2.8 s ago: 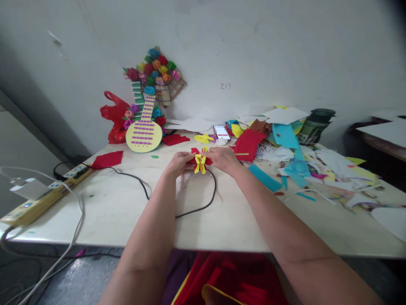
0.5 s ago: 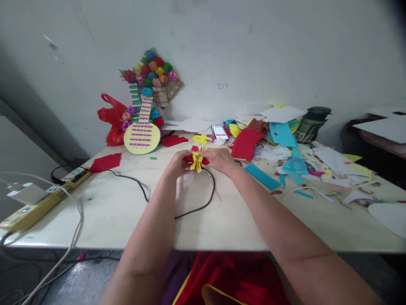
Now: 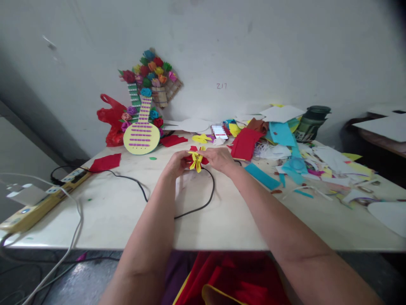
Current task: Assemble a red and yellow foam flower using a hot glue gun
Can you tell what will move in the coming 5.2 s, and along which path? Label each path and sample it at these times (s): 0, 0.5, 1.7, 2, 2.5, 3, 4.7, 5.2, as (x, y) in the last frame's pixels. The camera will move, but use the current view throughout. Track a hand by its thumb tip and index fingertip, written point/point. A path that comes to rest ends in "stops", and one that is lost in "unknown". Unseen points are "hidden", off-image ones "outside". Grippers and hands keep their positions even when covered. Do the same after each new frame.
red and yellow foam flower: (197, 159) (197, 159) (180, 148) (179, 148) (176, 148) (180, 150) (189, 156) (189, 156)
white hot glue gun: hidden hidden (178, 168) (179, 168) (197, 166) (216, 148) (210, 149) (209, 150)
thin wooden stick: (221, 157) (221, 157) (190, 140) (190, 139) (188, 139) (193, 144) (199, 146) hidden
left hand: (190, 155)/(193, 154) (192, 155)/(193, 155) (172, 142)/(174, 147) (170, 143)/(173, 148) (168, 143)/(170, 148) (174, 145)/(177, 149) (184, 146)/(185, 153) (184, 147)/(186, 152)
right hand: (208, 156)/(196, 151) (208, 156)/(195, 151) (195, 165)/(193, 161) (193, 172)/(183, 163) (200, 166)/(202, 165) (212, 161)/(218, 160) (204, 159)/(204, 151) (203, 159)/(205, 149)

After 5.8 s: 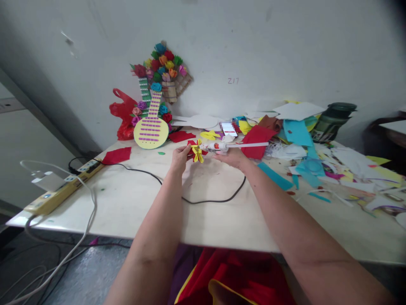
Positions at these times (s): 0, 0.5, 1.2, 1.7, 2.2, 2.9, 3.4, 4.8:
red and yellow foam flower: (197, 152) (193, 149) (182, 142) (185, 142) (194, 146) (201, 151) (203, 154) (206, 156)
white hot glue gun: (219, 147) (225, 146) (210, 159) (207, 159) (206, 161) (207, 167) stops
thin wooden stick: hidden (204, 142) (196, 133) (198, 133) (207, 141) (226, 150) (226, 154) (228, 156)
left hand: (193, 144)/(194, 148) (188, 143)/(190, 146) (175, 139)/(177, 142) (178, 139)/(180, 141) (188, 142)/(190, 144) (198, 146)/(199, 147) (201, 149)/(202, 150) (200, 152)/(204, 151)
right hand: (213, 156)/(213, 148) (216, 156)/(218, 156) (214, 164)/(213, 157) (217, 163)/(211, 155) (213, 160)/(212, 158) (213, 151)/(211, 145) (210, 153)/(205, 145) (213, 153)/(207, 152)

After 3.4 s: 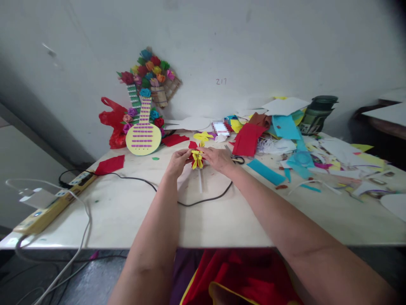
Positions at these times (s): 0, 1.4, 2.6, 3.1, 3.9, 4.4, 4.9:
left hand: (193, 151)/(195, 152) (193, 154)/(197, 153) (197, 159)/(199, 155) (196, 159)/(198, 154) (193, 157)/(194, 152) stops
right hand: (203, 155)/(197, 147) (206, 154)/(200, 154) (206, 154)/(200, 154) (206, 155)/(200, 154) (205, 155)/(199, 148) (203, 154)/(205, 152) (204, 154)/(207, 154)

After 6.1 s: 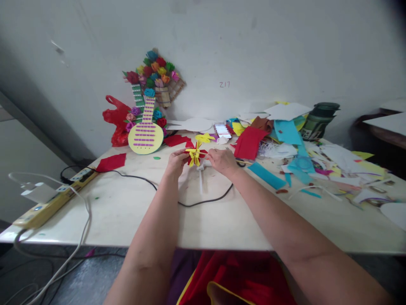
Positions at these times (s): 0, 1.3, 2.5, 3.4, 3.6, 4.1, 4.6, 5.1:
red and yellow foam flower: (195, 154) (203, 150) (198, 153) (204, 163) (204, 163) (204, 164) (203, 165) (197, 157)
thin wooden stick: (221, 158) (220, 149) (217, 150) (218, 150) (217, 150) (216, 149) (212, 150) (215, 145)
left hand: (190, 155)/(190, 149) (195, 155)/(194, 151) (194, 151)/(191, 149) (204, 157)/(205, 153) (204, 157)/(206, 154) (204, 156)/(206, 153) (207, 156)/(205, 156) (196, 150)/(196, 150)
right hand: (208, 155)/(209, 155) (211, 148)/(217, 154) (208, 150)/(212, 156) (210, 153)/(210, 152) (211, 152)/(209, 148) (210, 152)/(209, 151) (206, 150)/(205, 152) (210, 143)/(209, 147)

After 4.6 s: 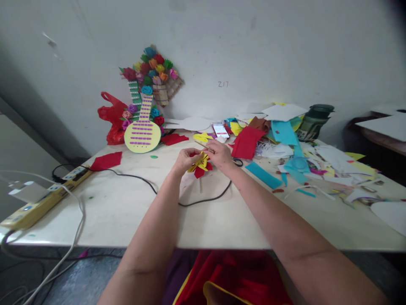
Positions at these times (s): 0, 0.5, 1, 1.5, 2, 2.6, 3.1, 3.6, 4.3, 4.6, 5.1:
red and yellow foam flower: (201, 164) (195, 156) (194, 158) (196, 160) (198, 162) (197, 166) stops
left hand: (205, 156)/(203, 155) (194, 149)/(194, 150) (195, 151)/(193, 152) (199, 153)/(196, 155) (201, 156)/(198, 156) (204, 159)/(202, 161) (200, 157)/(199, 160) stops

